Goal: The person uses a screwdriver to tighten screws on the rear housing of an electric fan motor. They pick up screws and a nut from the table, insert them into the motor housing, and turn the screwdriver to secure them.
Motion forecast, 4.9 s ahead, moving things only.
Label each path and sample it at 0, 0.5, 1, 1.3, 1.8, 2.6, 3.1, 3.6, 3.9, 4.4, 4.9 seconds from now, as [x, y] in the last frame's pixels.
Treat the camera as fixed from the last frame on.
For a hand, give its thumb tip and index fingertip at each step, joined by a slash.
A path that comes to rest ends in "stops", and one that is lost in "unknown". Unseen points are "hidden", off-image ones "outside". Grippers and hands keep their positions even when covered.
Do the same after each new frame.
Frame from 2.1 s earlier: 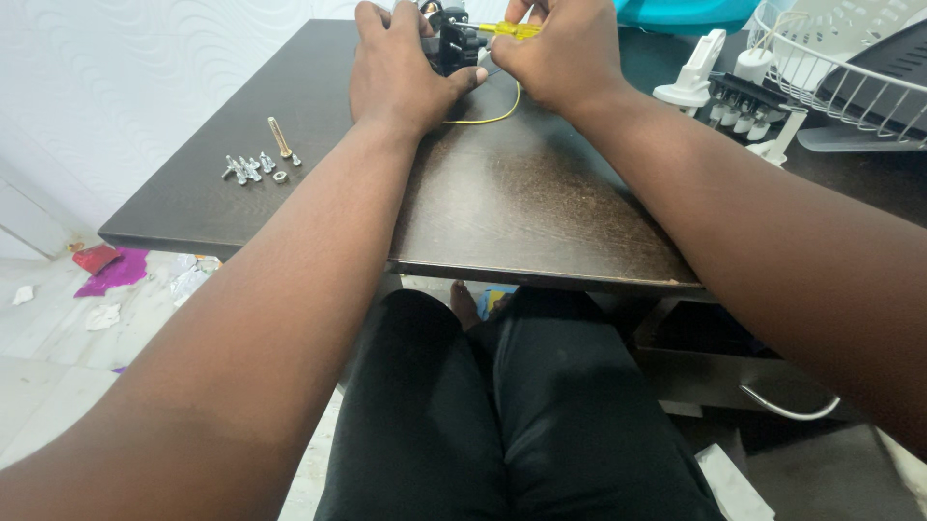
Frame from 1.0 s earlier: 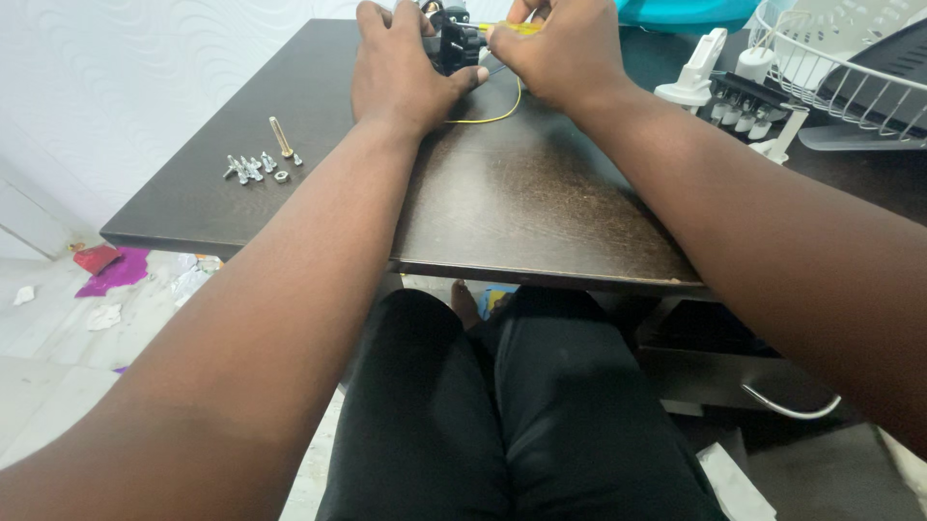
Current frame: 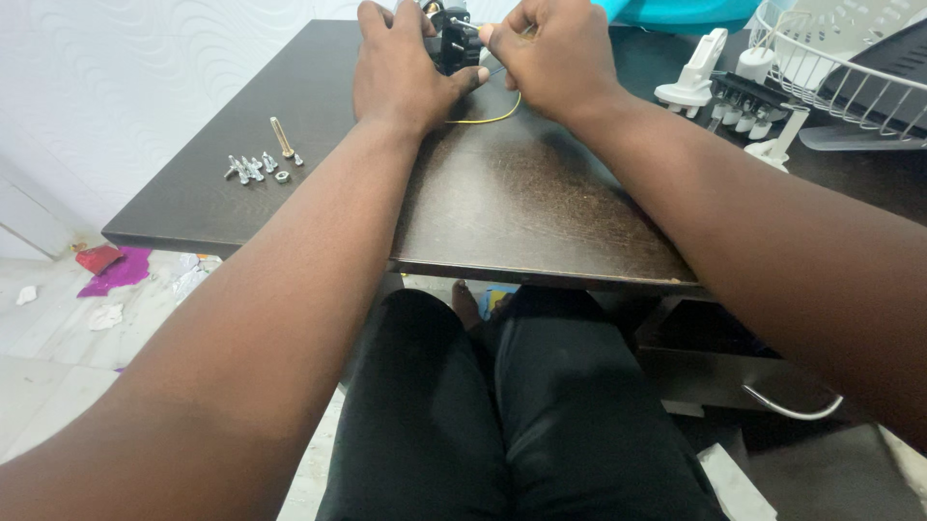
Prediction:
yellow-handled screwdriver: [501, 33] [493, 26] [507, 26] [492, 35] [512, 23] [512, 25] [508, 24] [497, 29] [497, 34] [484, 30] [482, 31]
right hand: [481, 27]/[498, 41] [506, 22]/[517, 43] [505, 34]/[514, 16] [505, 27]/[513, 60] [510, 21]/[515, 7] [506, 33]/[517, 15] [509, 36]/[522, 17] [504, 24]/[503, 44] [507, 31]/[508, 39] [491, 32]/[499, 48] [486, 35]/[504, 55]

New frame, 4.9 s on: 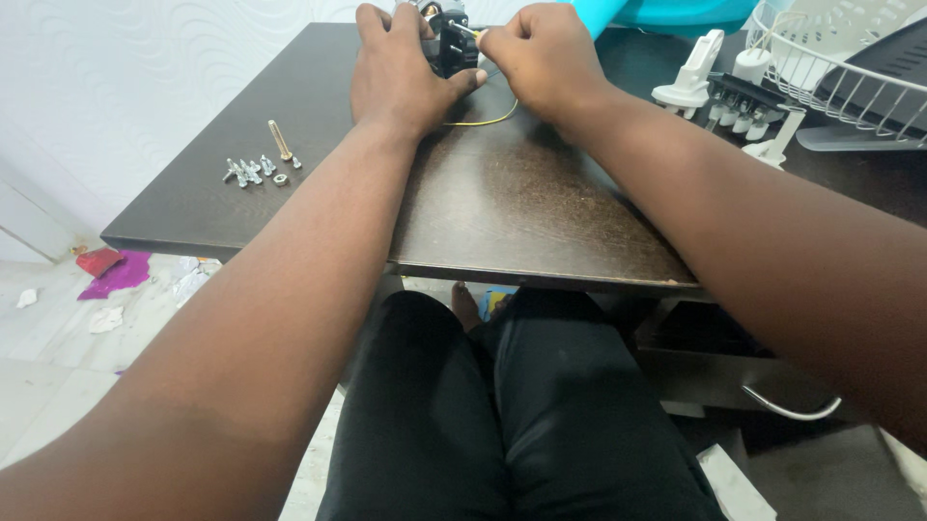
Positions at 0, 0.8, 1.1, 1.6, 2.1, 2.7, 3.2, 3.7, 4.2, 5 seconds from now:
yellow-handled screwdriver: [481, 36] [496, 43] [487, 37] [490, 38] [493, 40] [487, 46] [497, 55] [499, 38] [504, 36] [489, 37]
right hand: [485, 39]/[503, 59] [485, 54]/[508, 43] [495, 37]/[517, 69] [489, 41]/[504, 50] [483, 33]/[504, 43] [484, 44]/[492, 76] [496, 32]/[481, 62] [492, 46]/[507, 39] [495, 45]/[503, 28] [496, 45]/[516, 50]

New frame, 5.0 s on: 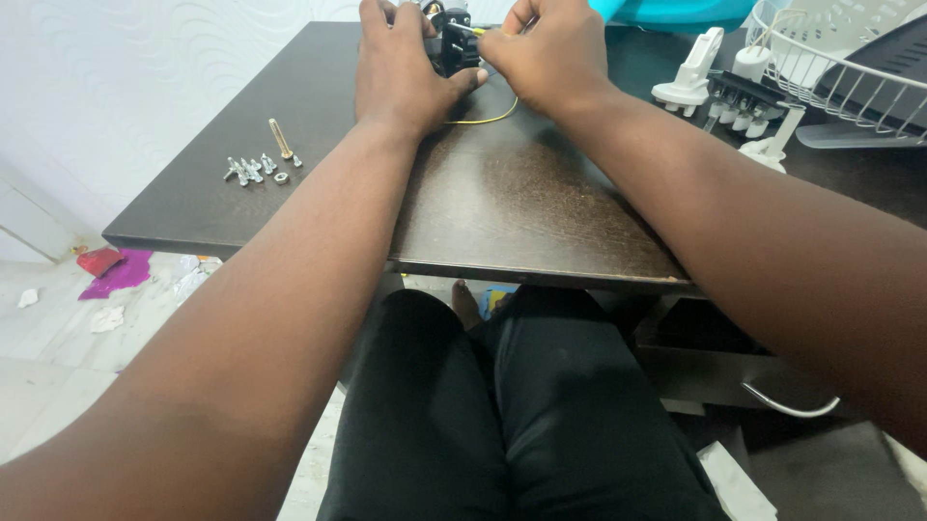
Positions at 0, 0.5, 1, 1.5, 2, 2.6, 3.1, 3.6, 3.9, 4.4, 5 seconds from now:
right hand: [494, 42]/[514, 47] [495, 41]/[515, 34] [485, 28]/[493, 63] [485, 36]/[505, 49] [486, 42]/[508, 31] [492, 33]/[502, 49] [488, 27]/[507, 52] [494, 50]/[506, 26] [495, 54]/[506, 24] [493, 56]/[500, 27] [489, 54]/[498, 25]

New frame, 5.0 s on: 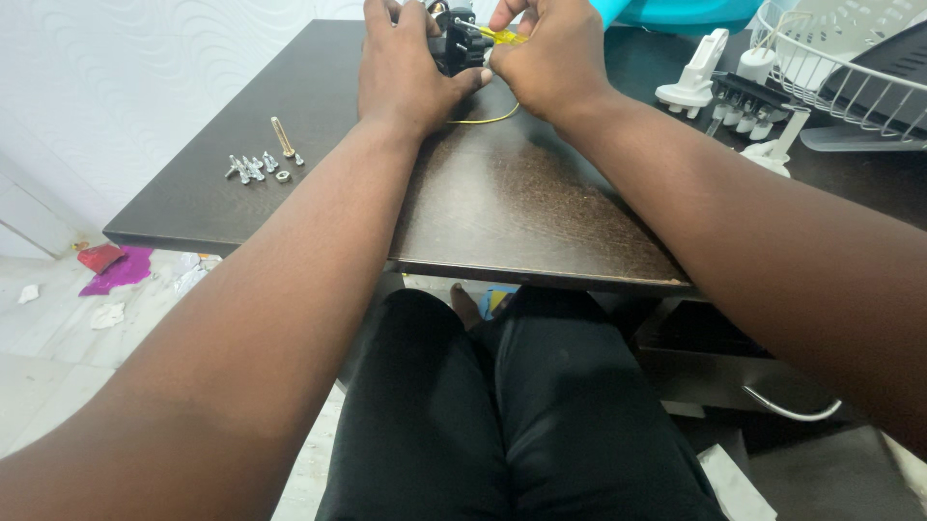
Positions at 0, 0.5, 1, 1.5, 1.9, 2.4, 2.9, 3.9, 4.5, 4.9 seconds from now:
yellow-handled screwdriver: [504, 36] [489, 32] [486, 16] [486, 26] [486, 27] [491, 38] [503, 38] [502, 37] [490, 35] [505, 49]
right hand: [493, 53]/[502, 24] [496, 31]/[501, 47] [497, 16]/[492, 26] [485, 44]/[496, 27] [486, 45]/[499, 32] [495, 51]/[504, 38] [492, 47]/[493, 35] [491, 37]/[492, 22] [486, 35]/[484, 37] [506, 29]/[490, 51]

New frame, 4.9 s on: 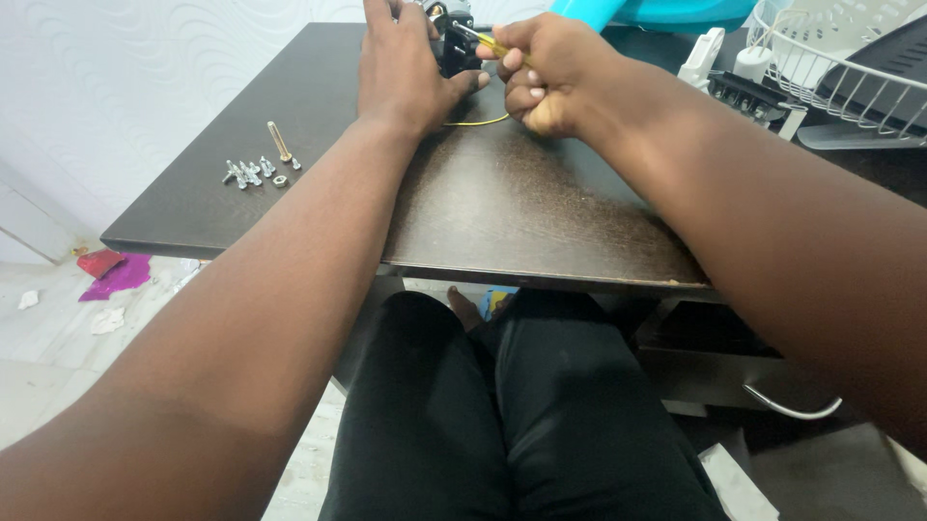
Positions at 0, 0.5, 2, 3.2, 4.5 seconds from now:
yellow-handled screwdriver: [501, 51] [499, 49] [482, 35] [498, 42] [489, 47]
right hand: [502, 31]/[486, 53] [503, 38]/[494, 52] [480, 39]/[487, 41] [490, 43]/[498, 43] [492, 31]/[489, 72]

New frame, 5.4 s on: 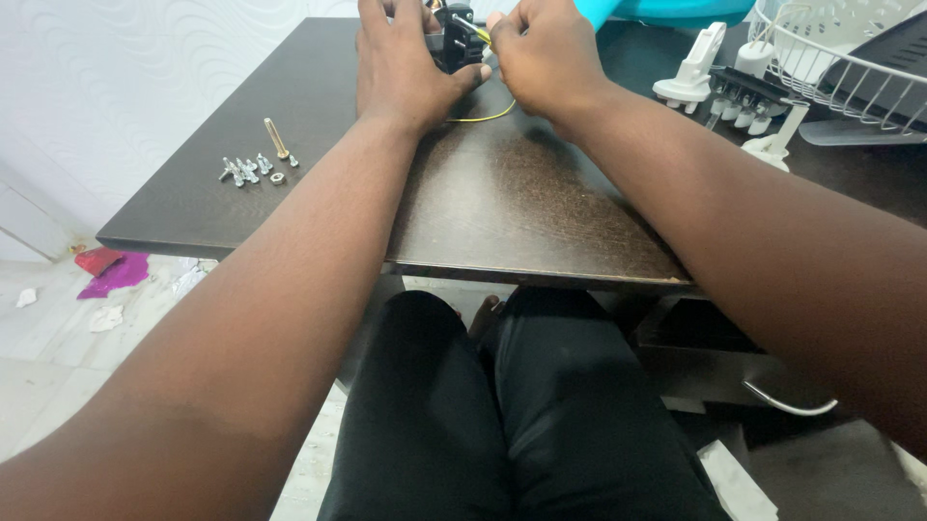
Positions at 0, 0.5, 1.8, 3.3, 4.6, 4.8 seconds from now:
yellow-handled screwdriver: [487, 38] [481, 30] [484, 29] [479, 20] [517, 26] [524, 19]
left hand: [480, 73]/[425, 20] [478, 72]/[426, 26] [479, 73]/[425, 30] [400, 50]/[386, 34] [431, 43]/outside [436, 28]/outside
right hand: [493, 23]/[500, 49] [493, 34]/[499, 47] [490, 34]/[494, 37] [468, 27]/[487, 49] [488, 58]/[499, 41] [490, 47]/[496, 22]

